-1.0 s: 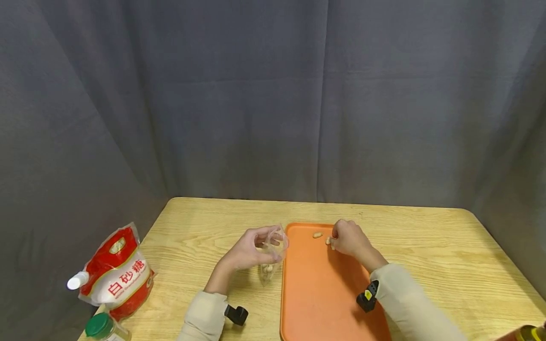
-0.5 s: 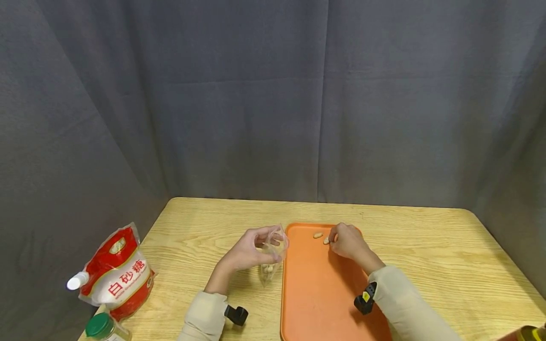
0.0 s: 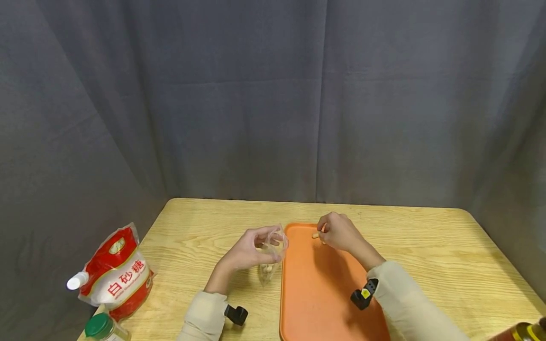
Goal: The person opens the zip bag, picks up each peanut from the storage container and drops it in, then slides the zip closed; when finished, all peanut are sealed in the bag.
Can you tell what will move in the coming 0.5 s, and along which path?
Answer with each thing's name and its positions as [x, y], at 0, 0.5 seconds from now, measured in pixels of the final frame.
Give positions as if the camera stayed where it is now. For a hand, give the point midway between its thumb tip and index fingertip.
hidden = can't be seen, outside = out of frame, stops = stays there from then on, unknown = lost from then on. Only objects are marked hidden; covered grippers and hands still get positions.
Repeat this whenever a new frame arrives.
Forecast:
peanut in shell: [322, 230] [294, 229]
right hand: [317, 230] [294, 229]

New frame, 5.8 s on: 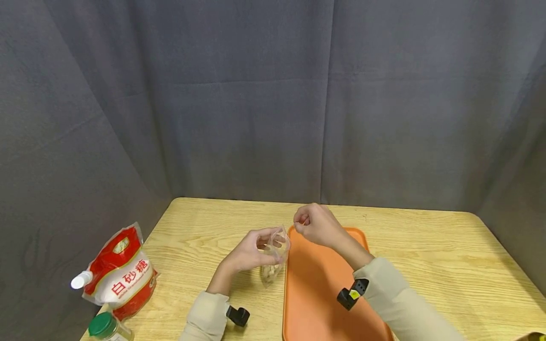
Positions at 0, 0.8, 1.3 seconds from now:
right hand: [295, 222] [318, 234] [320, 234]

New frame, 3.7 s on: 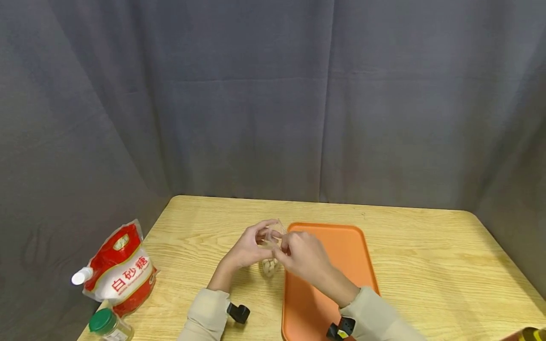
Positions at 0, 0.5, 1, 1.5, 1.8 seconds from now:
clear zip bag: [270, 254] [280, 235] [294, 237] [283, 242] [285, 242]
left hand: [281, 230] [272, 214] [275, 216] [279, 218] [283, 220]
right hand: [283, 247] [294, 221] [312, 216] [299, 214] [287, 222]

